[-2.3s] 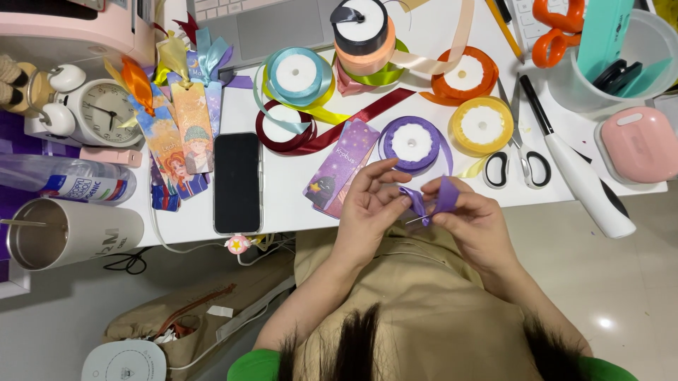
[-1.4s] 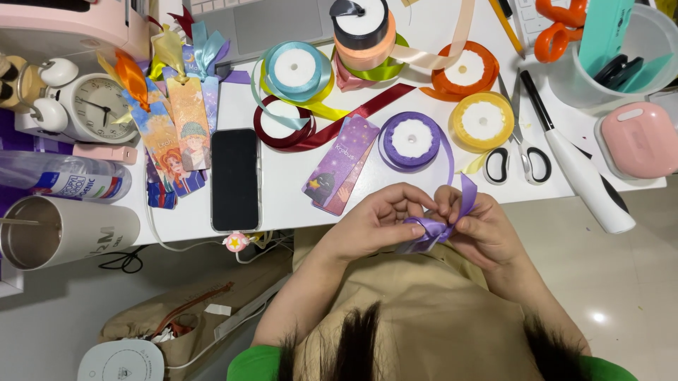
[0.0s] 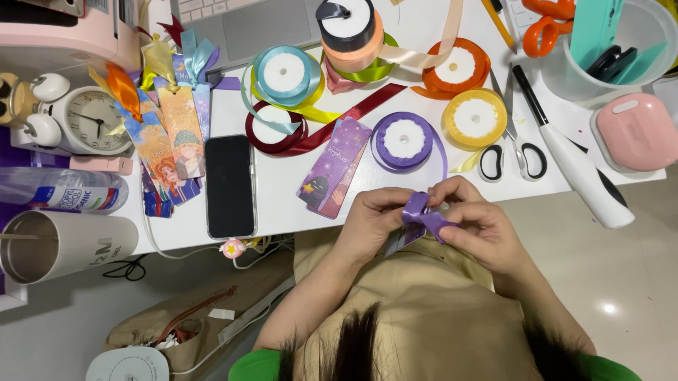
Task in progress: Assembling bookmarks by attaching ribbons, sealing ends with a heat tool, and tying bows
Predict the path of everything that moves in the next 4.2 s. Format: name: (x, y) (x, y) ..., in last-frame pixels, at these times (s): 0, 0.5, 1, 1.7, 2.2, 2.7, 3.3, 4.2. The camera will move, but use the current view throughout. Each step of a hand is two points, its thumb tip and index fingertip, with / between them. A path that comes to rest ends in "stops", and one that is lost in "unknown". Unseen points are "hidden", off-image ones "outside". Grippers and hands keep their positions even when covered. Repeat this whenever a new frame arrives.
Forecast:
cut piece of purple satin ribbon: (426, 217) (434, 221) (427, 223) (405, 209) (389, 192) (400, 180) (421, 181) (448, 207)
left hand: (419, 212)/(421, 197) (433, 233)/(434, 206) (423, 215)/(426, 205) (401, 192)/(402, 169) (388, 158)/(388, 148) (376, 169)/(339, 105) (424, 213)/(419, 199) (415, 223)/(413, 199)
right hand: (441, 235)/(447, 242) (430, 232)/(446, 240) (435, 228)/(435, 218) (413, 239)/(428, 183) (405, 243)/(403, 198) (411, 233)/(411, 195) (424, 212)/(429, 190) (432, 225)/(435, 219)

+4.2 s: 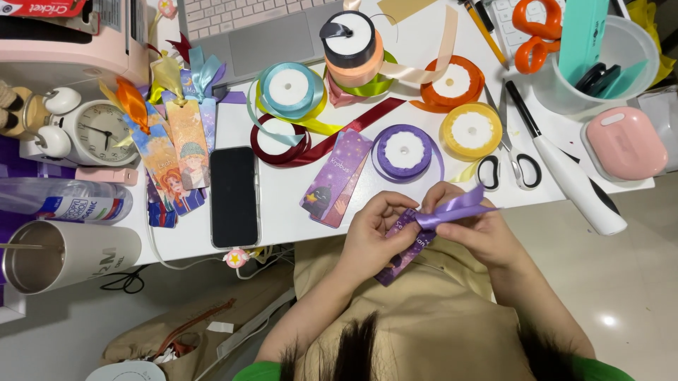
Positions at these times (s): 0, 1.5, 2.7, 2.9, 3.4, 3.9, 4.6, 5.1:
purple illustrated bookmark: (403, 252) (406, 254) (394, 230) (394, 228) (405, 213) (402, 237) (408, 249) (404, 228)
cut piece of purple satin ribbon: (448, 211) (436, 202) (424, 202) (426, 204) (431, 195) (435, 196) (422, 187) (423, 193)
left hand: (416, 227)/(414, 204) (418, 227)/(403, 226) (404, 216)/(397, 220) (401, 216)/(389, 221) (414, 228)/(418, 225) (417, 224)/(398, 192) (421, 221)/(413, 205) (423, 221)/(417, 212)
right hand: (433, 228)/(436, 223) (436, 202)/(437, 209) (411, 234)/(420, 219) (410, 238)/(416, 220) (417, 229)/(431, 208) (424, 224)/(432, 205) (425, 213)/(428, 209) (423, 201)/(436, 189)

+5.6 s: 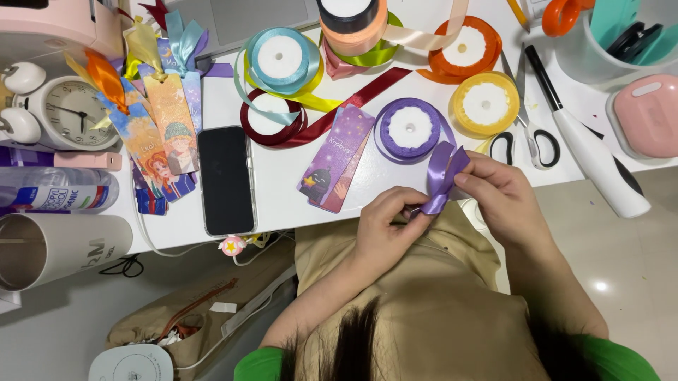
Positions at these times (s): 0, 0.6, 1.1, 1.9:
purple illustrated bookmark: (410, 214) (420, 230) (426, 229) (429, 217)
cut piece of purple satin ribbon: (442, 180) (447, 185) (444, 185) (456, 175)
right hand: (455, 173)/(450, 186) (447, 196)/(443, 189) (450, 192)/(459, 182) (455, 184)/(478, 142)

